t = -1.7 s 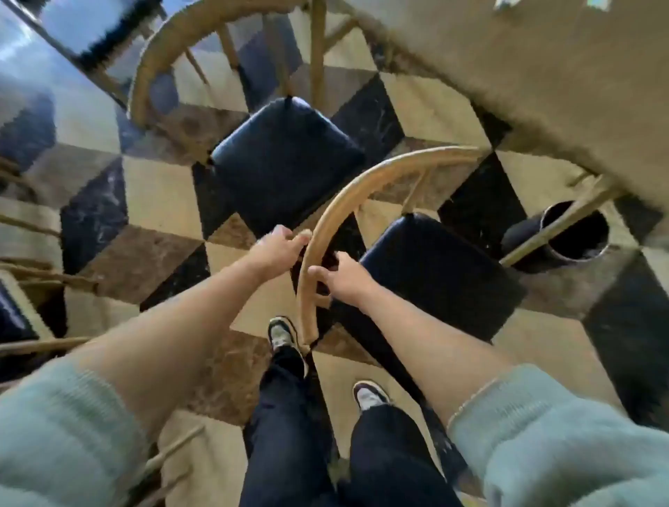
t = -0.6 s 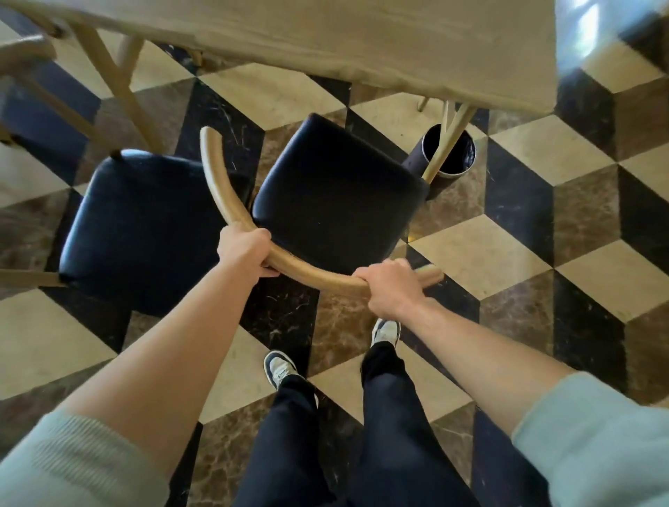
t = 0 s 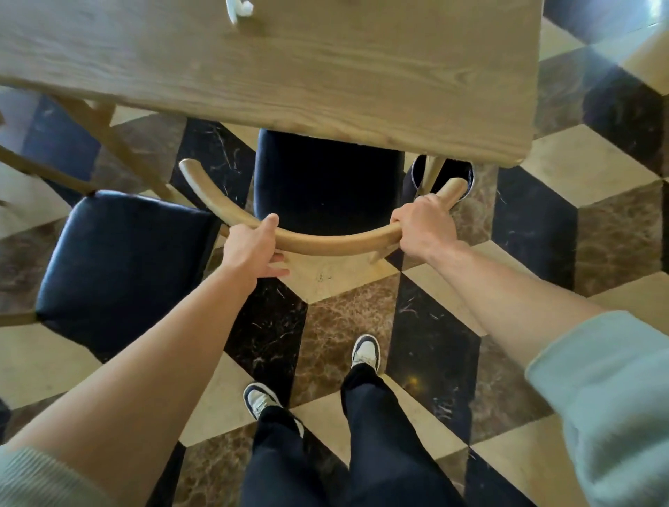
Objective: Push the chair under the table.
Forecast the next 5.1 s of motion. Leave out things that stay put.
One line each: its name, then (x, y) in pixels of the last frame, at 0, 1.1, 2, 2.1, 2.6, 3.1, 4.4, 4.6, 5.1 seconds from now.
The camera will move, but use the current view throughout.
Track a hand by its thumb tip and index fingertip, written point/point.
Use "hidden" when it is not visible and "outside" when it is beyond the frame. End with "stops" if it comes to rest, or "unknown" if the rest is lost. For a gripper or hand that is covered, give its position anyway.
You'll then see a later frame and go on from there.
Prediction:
wooden chair with black seat: (326, 199) (359, 187) (359, 187) (359, 187) (359, 187) (359, 187) hidden hidden hidden
wooden chair with black seat: (110, 267) (110, 267) (123, 253) (128, 257) (134, 217) (170, 171) hidden hidden hidden
left hand: (274, 219)/(266, 230) (66, 257)/(85, 261) outside outside outside outside outside outside outside
right hand: (404, 237)/(393, 234) (164, 224)/(154, 237) outside outside outside (90, 201)/(92, 183) outside outside outside

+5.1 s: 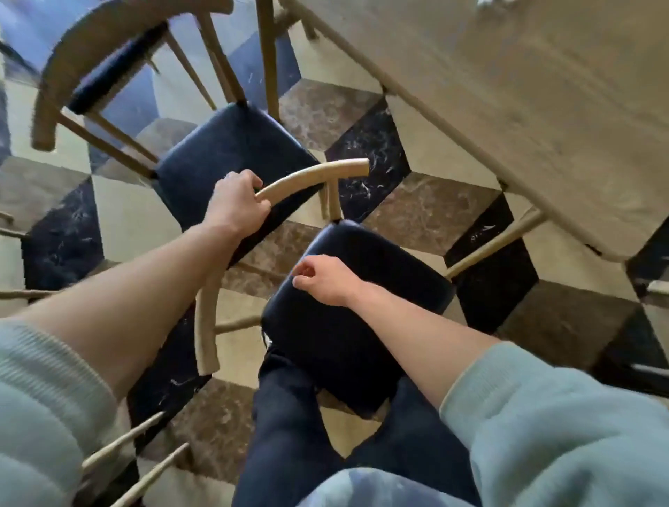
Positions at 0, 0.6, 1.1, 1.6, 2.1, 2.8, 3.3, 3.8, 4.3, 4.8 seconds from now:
wooden chair with black seat: (329, 303) (344, 291) (368, 244) (396, 205) (421, 218) (432, 193) stops
wooden chair with black seat: (209, 146) (209, 146) (209, 146) (209, 146) (209, 146) (209, 146) (214, 166) (231, 172) (257, 131) (313, 131)
left hand: (267, 203)/(258, 188) (273, 184)/(270, 181) (281, 177)/(272, 181) (353, 168)/(341, 189) (404, 183)/(374, 212) (192, 96)/(191, 121) outside (131, 4)/(135, 10) outside (206, 22)/(202, 44)
right hand: (295, 282)/(295, 278) (189, 281)/(208, 281) (271, 297)/(271, 288) (423, 261)/(425, 254) (448, 278)/(452, 270) (281, 121)/(284, 120) (148, 73)/(154, 81) (24, 66)/(64, 85) (90, 90)/(106, 82) (280, 107)/(270, 90)

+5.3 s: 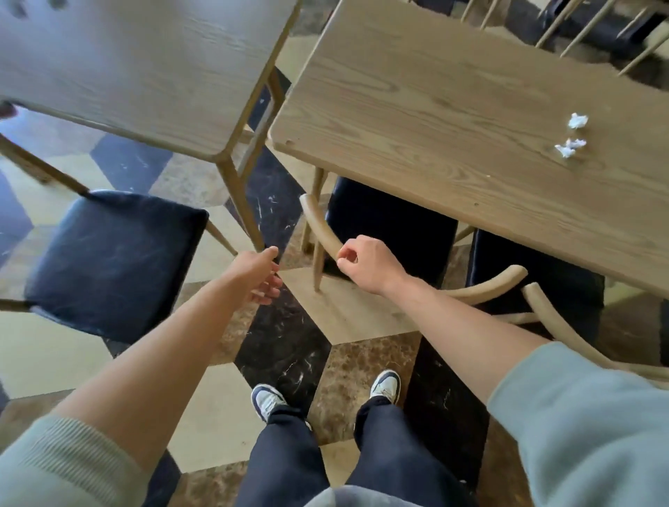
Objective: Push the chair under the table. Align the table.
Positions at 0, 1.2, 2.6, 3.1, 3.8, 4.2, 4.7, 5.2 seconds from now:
wooden chair with black seat: (99, 261) (78, 254) (42, 161) outside hidden hidden hidden hidden
left hand: (275, 250)/(278, 273) outside outside outside outside outside outside outside
right hand: (338, 262)/(340, 260) outside (57, 208)/(62, 208) outside outside outside outside outside

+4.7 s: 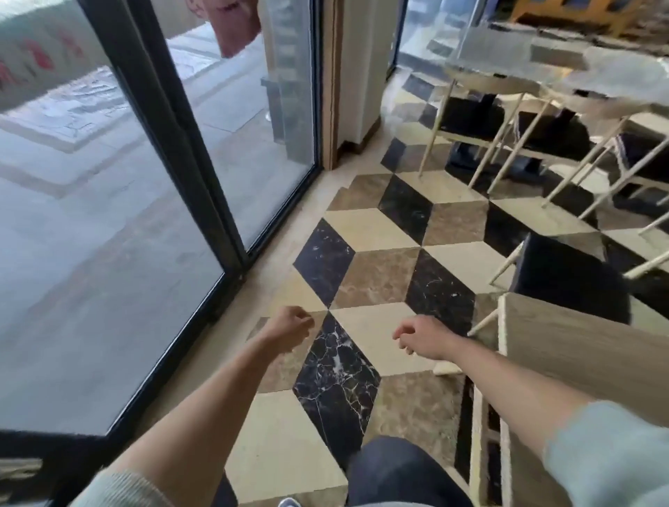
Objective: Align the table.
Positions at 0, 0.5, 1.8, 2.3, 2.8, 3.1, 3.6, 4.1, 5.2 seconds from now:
wooden chair with black seat: (580, 277) (580, 277) (580, 277) (595, 306) (606, 314) (612, 337) (586, 344) (585, 342) (574, 340)
left hand: (309, 319)/(313, 326) (404, 201)/(402, 206) outside outside outside outside outside outside outside
right hand: (405, 338)/(398, 342) (464, 227)/(456, 228) outside outside outside outside (624, 252)/(637, 268) (610, 250)/(623, 264) (568, 266)/(573, 272)

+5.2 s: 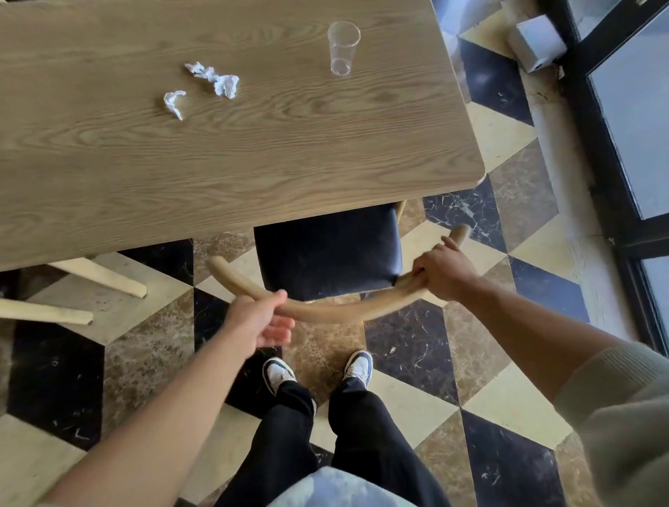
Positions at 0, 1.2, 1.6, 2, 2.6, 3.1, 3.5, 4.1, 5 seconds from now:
rectangular wooden table: (214, 115) (214, 115) (214, 115) (214, 115) (214, 115) (214, 115) (202, 114) (212, 115) (164, 158)
left hand: (286, 296)/(282, 312) (279, 289)/(283, 306) (225, 269)/(235, 296) (32, 237)/(48, 254) (9, 190)/(5, 199) (80, 221)/(77, 236) (88, 237)/(99, 254) (92, 247)/(106, 247) (24, 269)/(49, 289)
right hand: (426, 274)/(412, 276) (372, 311)/(355, 296) (330, 312)/(318, 296) (213, 217)/(203, 223) (192, 131)/(196, 139) (296, 183)/(307, 200) (290, 188)/(309, 220) (291, 198)/(301, 207) (244, 259)/(249, 269)

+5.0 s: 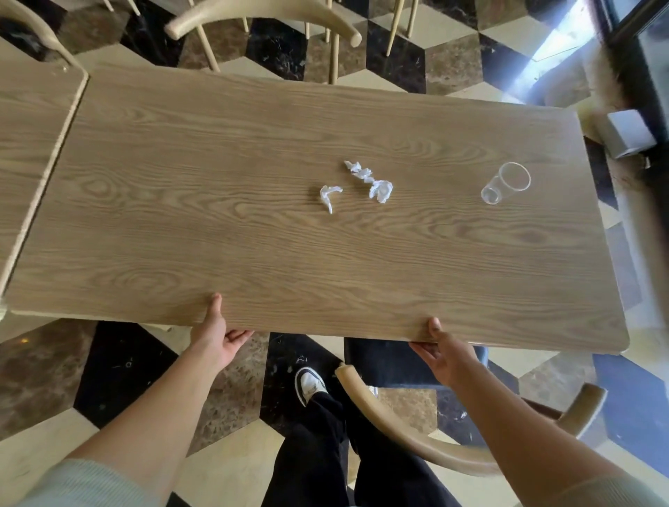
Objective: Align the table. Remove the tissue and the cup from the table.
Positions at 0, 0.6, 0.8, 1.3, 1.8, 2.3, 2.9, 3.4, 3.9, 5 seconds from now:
rectangular wooden table: (319, 199) (319, 219) (319, 219) (319, 219) (319, 219) (319, 219) (319, 219) (319, 219) (319, 219) hidden
clear plastic cup: (505, 183) (505, 183) (505, 183) (504, 175) (321, 191) (235, 199) (212, 243) (73, 367) outside outside
crumpled white tissues: (362, 186) (362, 186) (362, 186) (362, 186) (362, 186) (326, 193) (229, 253) (100, 359) outside outside
left hand: (226, 294)/(229, 313) (250, 315)/(253, 336) (292, 291)/(294, 298) (364, 248)/(358, 243) (341, 205)/(322, 189) (251, 213)/(237, 194) (231, 254)/(222, 229) (108, 367)/(74, 336) outside outside
right hand: (426, 319)/(427, 330) (429, 326)/(437, 351) (453, 294)/(456, 306) (482, 190)/(508, 162) (359, 180)/(376, 166) (300, 207)/(314, 181) (226, 241)/(224, 239) (71, 347)/(34, 379) outside outside

